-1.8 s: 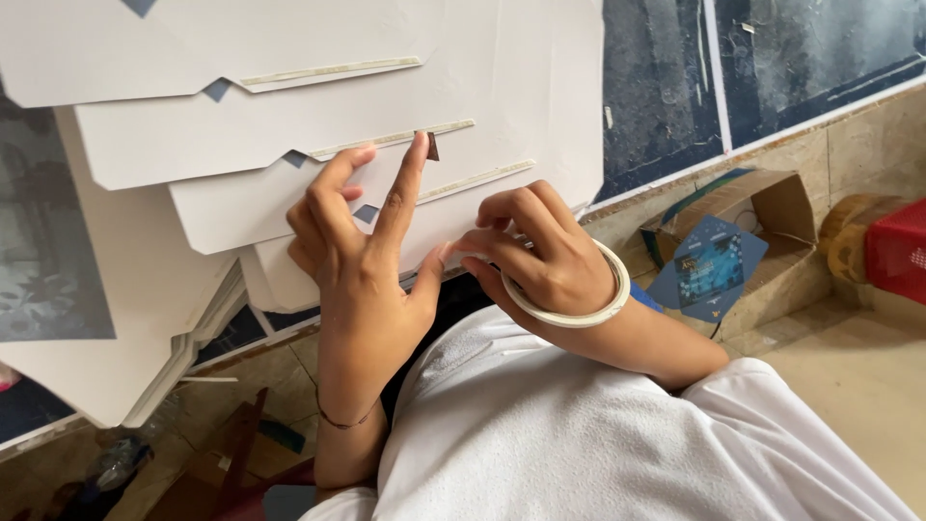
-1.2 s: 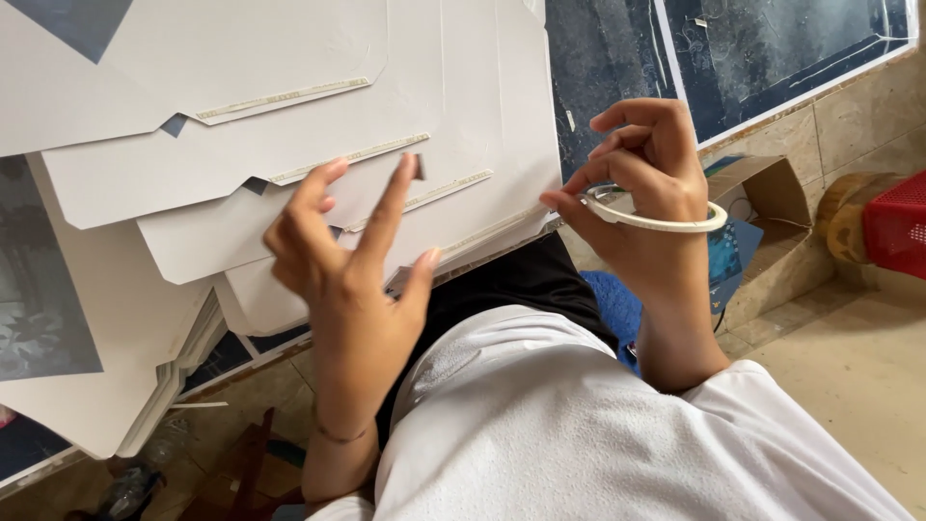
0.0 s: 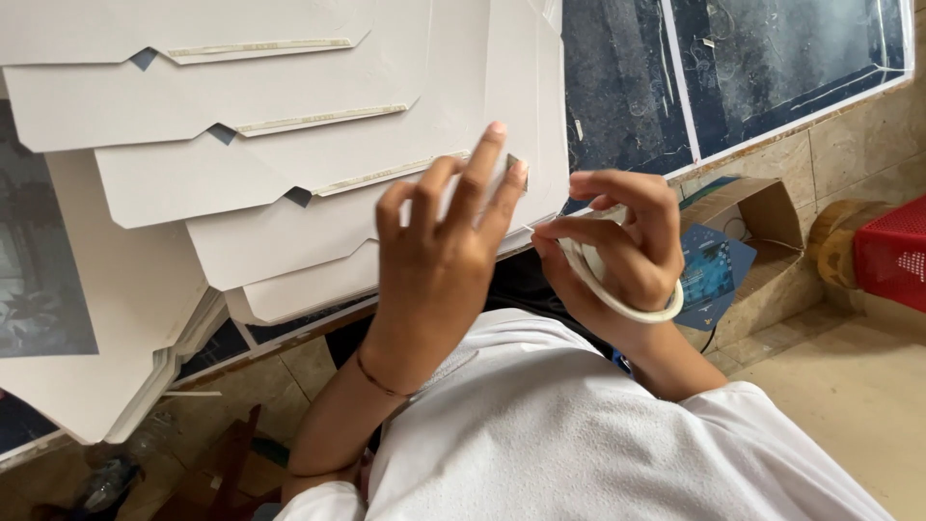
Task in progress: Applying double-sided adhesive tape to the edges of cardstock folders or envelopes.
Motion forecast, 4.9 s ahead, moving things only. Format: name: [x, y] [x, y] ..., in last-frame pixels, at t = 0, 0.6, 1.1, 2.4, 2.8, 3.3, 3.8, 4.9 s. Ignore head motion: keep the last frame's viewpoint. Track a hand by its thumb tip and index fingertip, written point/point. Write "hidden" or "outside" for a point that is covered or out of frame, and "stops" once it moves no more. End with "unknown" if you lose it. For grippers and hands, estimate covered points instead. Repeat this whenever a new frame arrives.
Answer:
thin white double-sided tape roll: [621, 271] [534, 283] [659, 224] [627, 209] [624, 243] [626, 257] [543, 283] [646, 232]
small dark cutter blade: [519, 174] [384, 168] [396, 167] [500, 180] [518, 170] [522, 167] [384, 156] [506, 133]
left hand: [481, 194]/[520, 160] [418, 251]/[376, 167] [421, 253]/[390, 165] [479, 204]/[509, 174] [498, 195]/[519, 162] [508, 185]/[522, 161] [416, 246]/[374, 157] [516, 225]/[498, 136]
right hand: [541, 228]/[538, 224] [435, 255]/[433, 256] [565, 194]/[582, 199] [536, 170]/[546, 177] [551, 194]/[544, 189] [555, 203]/[556, 206] [435, 260]/[440, 261] [557, 199]/[575, 202]

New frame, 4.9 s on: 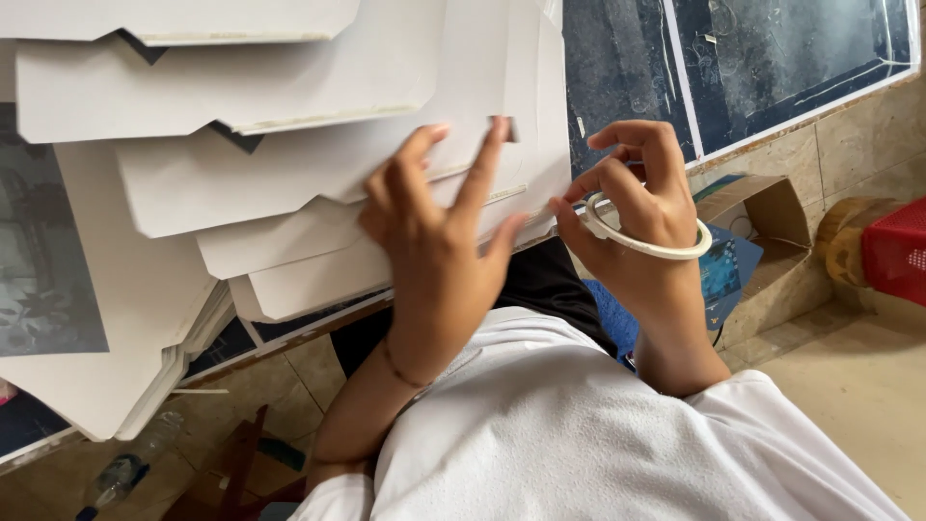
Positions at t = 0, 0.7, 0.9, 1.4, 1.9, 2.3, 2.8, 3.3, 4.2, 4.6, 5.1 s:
thin white double-sided tape roll: [647, 226] [612, 208] [621, 255] [526, 274] [615, 253] [649, 214] [641, 235] [588, 168] [571, 156] [575, 154] [575, 144]
small dark cutter blade: [506, 129] [505, 188] [514, 171] [389, 173] [391, 166] [380, 166] [530, 131] [347, 85] [364, 82] [365, 78] [365, 87]
fanned stack of taped white cardstock envelopes: [304, 116] [300, 115] [300, 115] [300, 115] [300, 115] [300, 115] [296, 108] outside [157, 6] stops
left hand: [518, 221]/[498, 132] [479, 207]/[508, 180] [489, 198]/[515, 169] [409, 251]/[378, 175] [420, 256]/[383, 167] [418, 256]/[375, 167] [555, 213]/[510, 125] [327, 143]/[329, 81] [352, 145]/[351, 82] [353, 141]/[352, 81] [357, 139]/[354, 81]
right hand: [558, 194]/[575, 197] [533, 174]/[532, 178] [533, 214]/[541, 214] [435, 255]/[433, 258] [505, 229]/[521, 215] [544, 190]/[571, 196] [553, 190]/[575, 211] [489, 141]/[508, 157] [500, 145]/[529, 147] [505, 141]/[537, 147] [505, 137]/[541, 140]

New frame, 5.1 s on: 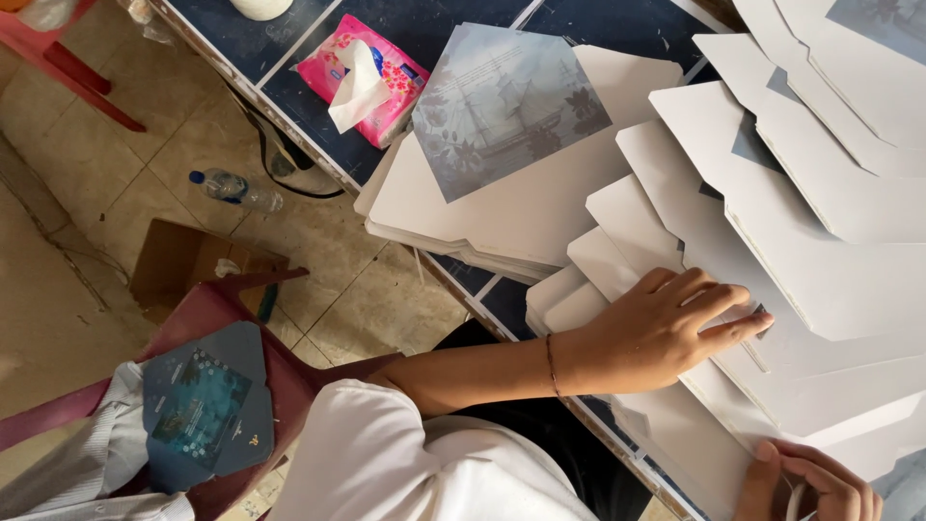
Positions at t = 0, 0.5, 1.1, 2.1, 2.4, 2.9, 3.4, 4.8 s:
thin white double-sided tape roll: [805, 502] [806, 505] [804, 505] [809, 509] [812, 511] [811, 520] outside outside
small dark cutter blade: [761, 321] [762, 321] [761, 320] [765, 321] [765, 321] [839, 406] [736, 412] [710, 377]
fanned stack of taped white cardstock envelopes: [810, 220] [810, 220] [810, 220] [810, 220] [810, 220] [796, 221] [751, 274] [677, 272]
left hand: [702, 320]/[769, 316] [701, 322]/[766, 317] [699, 320]/[766, 316] [703, 319]/[768, 317] [701, 320]/[768, 317] [730, 357]/[799, 400] [701, 412]/[743, 409] [644, 397]/[721, 374]
right hand: [765, 434]/[781, 467] [766, 433]/[783, 468] [764, 431]/[783, 467] [772, 435]/[784, 461] [779, 437]/[787, 467] [774, 444]/[786, 461] [764, 458]/[763, 448] [671, 423]/[668, 426]

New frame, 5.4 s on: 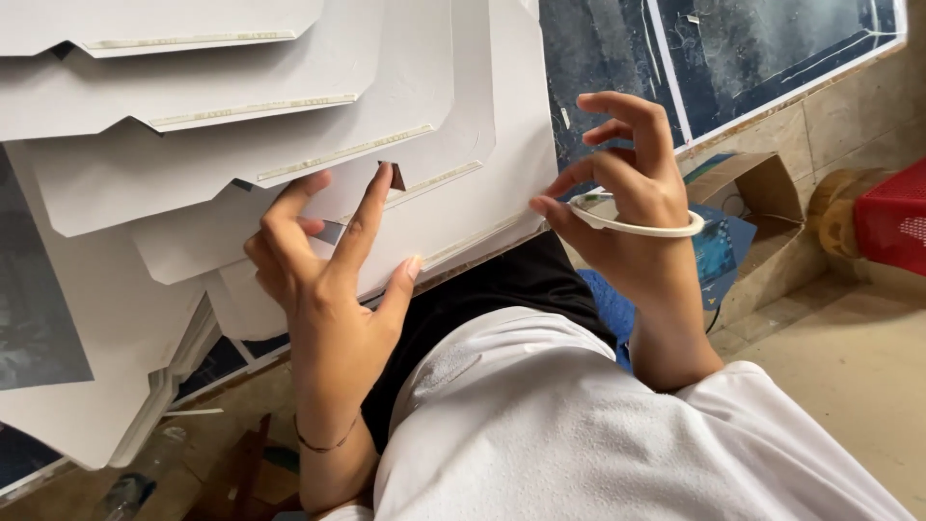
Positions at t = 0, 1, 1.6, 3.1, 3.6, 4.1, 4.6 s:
thin white double-sided tape roll: [635, 216] [627, 235] [532, 283] [613, 204] [613, 262] [533, 289] [649, 214]
small dark cutter blade: [395, 177] [517, 172] [372, 176] [472, 191] [492, 198] [356, 161] [359, 161]
fanned stack of taped white cardstock envelopes: [289, 123] [289, 123] [289, 123] [265, 120] [276, 128] stops
left hand: [418, 258]/[388, 176] [494, 203]/[520, 165] [410, 258]/[359, 184] [445, 218]/[482, 187] [458, 209]/[481, 185] [411, 258]/[345, 168] [411, 258]/[352, 165]
right hand: [535, 195]/[559, 195] [538, 188]/[543, 198] [432, 258]/[434, 261] [514, 184]/[522, 176] [515, 222]/[521, 209] [427, 265]/[433, 261] [546, 197]/[567, 194]

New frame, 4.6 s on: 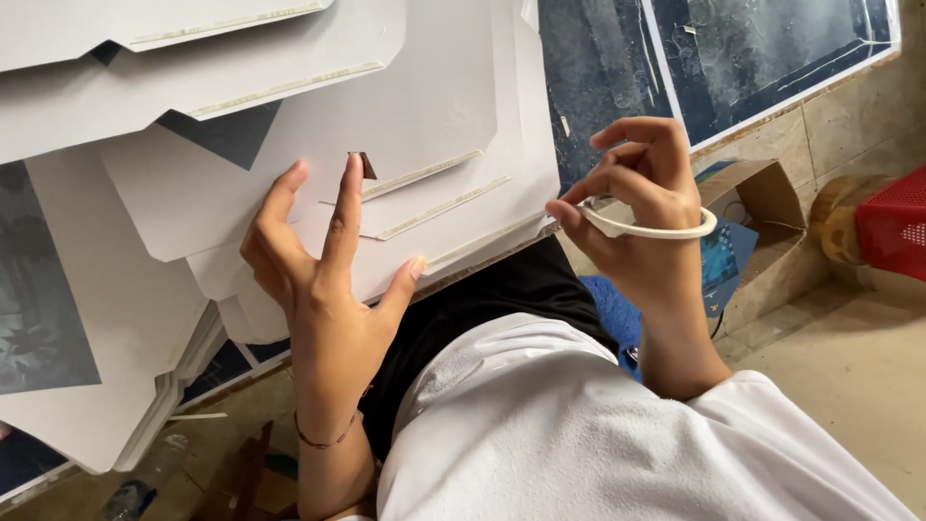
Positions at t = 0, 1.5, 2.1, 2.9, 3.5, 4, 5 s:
thin white double-sided tape roll: [647, 217] [552, 273] [525, 296] [655, 237] [624, 202] [621, 232] [538, 290]
small dark cutter blade: [365, 165] [382, 173] [338, 160] [458, 136] [482, 183] [520, 175] [330, 168]
fanned stack of taped white cardstock envelopes: [289, 116] [289, 116] [289, 116] [283, 103] [280, 93] [289, 115] [289, 115]
left hand: [414, 260]/[359, 168] [397, 229]/[370, 180] [423, 262]/[323, 168] [528, 231]/[454, 143] [444, 217]/[489, 179] [511, 202]/[526, 172] [417, 252]/[317, 178]
right hand: [546, 200]/[567, 198] [462, 254]/[459, 248] [436, 273]/[440, 252] [559, 196]/[582, 197] [538, 171]/[541, 172] [547, 183]/[546, 187] [438, 274]/[438, 276]

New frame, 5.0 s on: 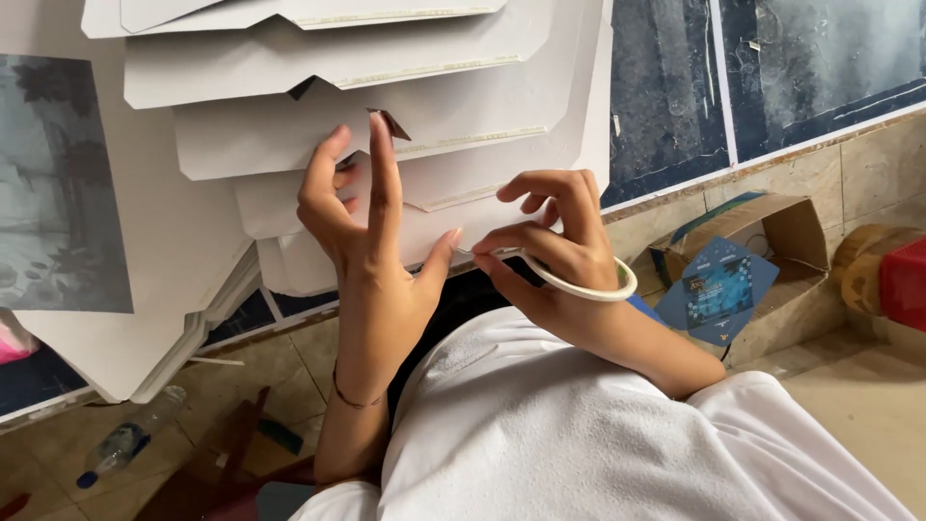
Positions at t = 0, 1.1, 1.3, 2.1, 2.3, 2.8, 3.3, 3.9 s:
thin white double-sided tape roll: [579, 272] [700, 224] [714, 222] [672, 244] [654, 266] [568, 277] [701, 215] [699, 219]
small dark cutter blade: [392, 124] [567, 114] [520, 122] [565, 165] [491, 168] [377, 118] [406, 101] [468, 96]
left hand: [458, 223]/[384, 128] [564, 220]/[550, 118] [444, 167]/[513, 123] [539, 194]/[566, 164] [461, 196]/[479, 158] [468, 231]/[366, 126] [484, 227]/[405, 109] [387, 174]/[454, 103]
right hand: [480, 245]/[481, 246] [608, 179]/[631, 187] [610, 169]/[635, 178] [594, 200]/[595, 203] [566, 213]/[571, 212] [481, 244]/[479, 232] [597, 182]/[623, 189] [593, 163]/[625, 171]

